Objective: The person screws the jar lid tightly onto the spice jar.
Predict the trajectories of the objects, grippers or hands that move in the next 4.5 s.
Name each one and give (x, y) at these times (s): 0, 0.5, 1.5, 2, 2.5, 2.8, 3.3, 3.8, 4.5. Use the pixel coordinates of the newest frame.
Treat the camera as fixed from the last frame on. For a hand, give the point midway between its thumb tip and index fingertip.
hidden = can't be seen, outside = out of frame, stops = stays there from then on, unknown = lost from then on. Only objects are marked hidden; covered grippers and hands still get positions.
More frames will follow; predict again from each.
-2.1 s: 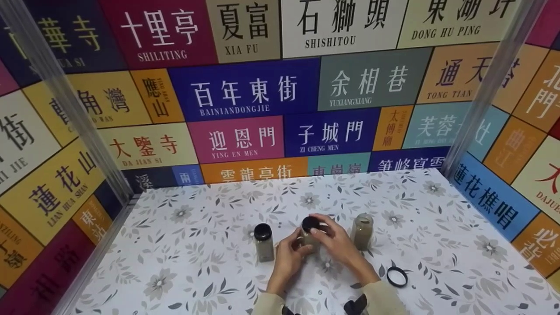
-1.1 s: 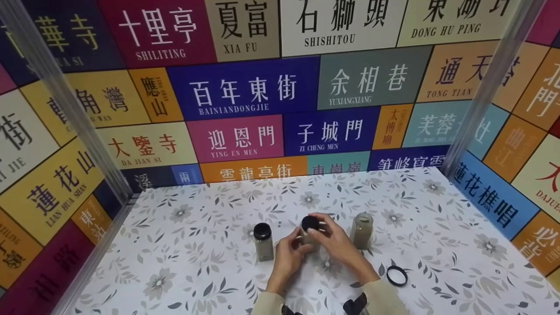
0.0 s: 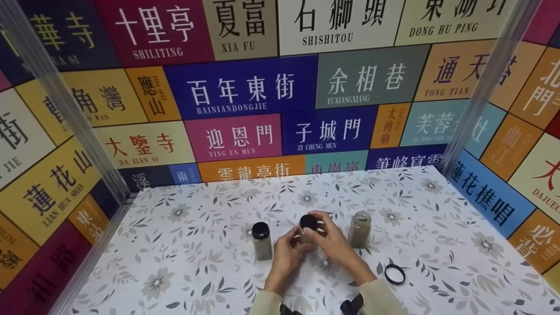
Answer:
left hand: (316, 232) (311, 226) (328, 215) (349, 216) (360, 217) (359, 220) (362, 222) (368, 223) (368, 226)
right hand: (312, 217) (319, 209) (354, 194) (380, 199) (395, 212) (396, 224) (390, 247) (391, 262) (391, 271)

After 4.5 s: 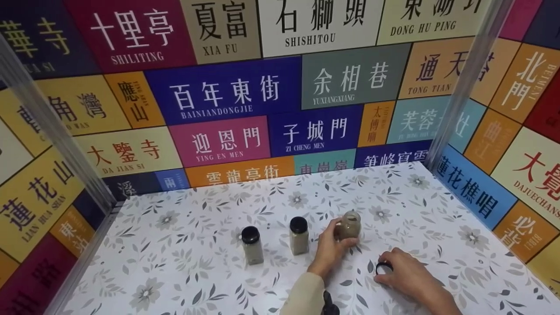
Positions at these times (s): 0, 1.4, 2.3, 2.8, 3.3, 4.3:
black jar lid: (384, 269) (379, 249) (373, 227) (367, 216) (364, 212) (354, 212)
right hand: (381, 268) (377, 243) (372, 219) (368, 212) (365, 206) (359, 205)

